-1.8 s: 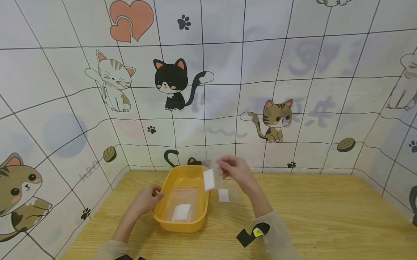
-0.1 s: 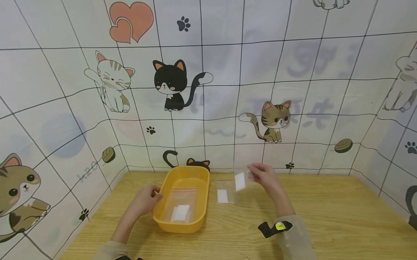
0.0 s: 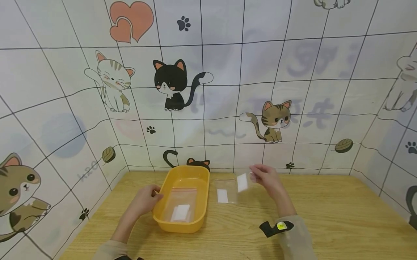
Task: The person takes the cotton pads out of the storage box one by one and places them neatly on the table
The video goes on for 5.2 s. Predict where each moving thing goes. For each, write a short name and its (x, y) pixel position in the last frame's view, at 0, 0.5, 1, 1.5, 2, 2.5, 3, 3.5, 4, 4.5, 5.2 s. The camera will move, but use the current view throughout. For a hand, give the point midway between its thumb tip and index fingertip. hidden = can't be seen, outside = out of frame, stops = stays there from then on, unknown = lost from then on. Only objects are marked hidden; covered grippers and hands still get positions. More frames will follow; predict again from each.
cotton pad in clear zip bag: (243, 180) (248, 185) (248, 189) (247, 191) stops
right hand: (254, 168) (257, 174) (256, 178) (257, 181) (258, 183) (258, 184) (259, 185) (259, 185) (260, 182) (257, 176) (250, 169)

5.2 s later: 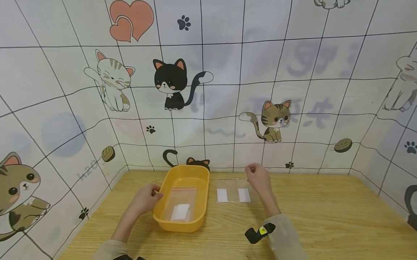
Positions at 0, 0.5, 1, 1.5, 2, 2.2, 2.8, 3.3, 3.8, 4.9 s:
right hand: (250, 168) (245, 165) (236, 164) (226, 166) (216, 170) (213, 172) (203, 180) (196, 186) (193, 188) (189, 199)

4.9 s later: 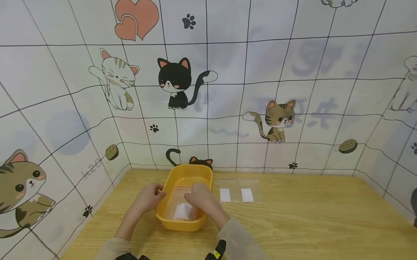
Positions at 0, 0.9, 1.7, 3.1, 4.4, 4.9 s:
cotton pad in clear zip bag: (184, 205) (184, 204) (182, 202) (181, 197) (192, 182) (199, 178)
right hand: (192, 198) (193, 197) (194, 193) (191, 186) (205, 171) (211, 166)

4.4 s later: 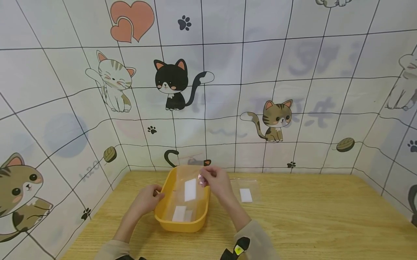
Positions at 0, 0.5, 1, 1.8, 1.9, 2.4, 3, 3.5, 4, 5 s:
cotton pad in clear zip bag: (190, 183) (197, 178) (202, 174) (217, 174) (218, 174) (229, 173) (240, 171) (248, 170) (256, 170) (266, 175)
right hand: (202, 172) (209, 167) (215, 164) (229, 163) (230, 163) (242, 163) (254, 161) (261, 161) (270, 161) (280, 167)

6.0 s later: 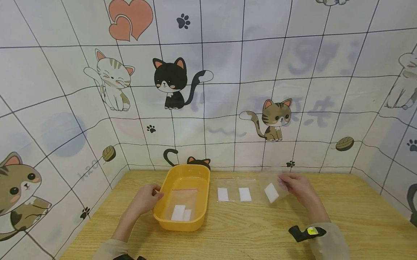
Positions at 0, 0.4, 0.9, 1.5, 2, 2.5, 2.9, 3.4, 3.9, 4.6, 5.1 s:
right hand: (282, 177) (281, 180) (283, 182) (286, 184) (287, 183) (288, 185) (288, 187) (288, 187) (288, 184) (283, 174) (277, 170)

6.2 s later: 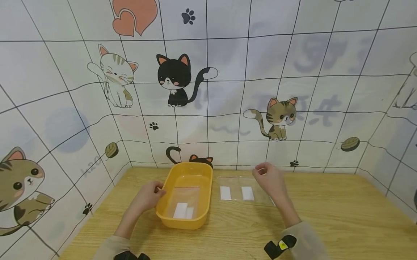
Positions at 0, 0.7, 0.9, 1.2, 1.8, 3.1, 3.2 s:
right hand: (258, 170) (244, 168) (239, 169) (233, 171) (220, 176) (198, 186) (196, 188)

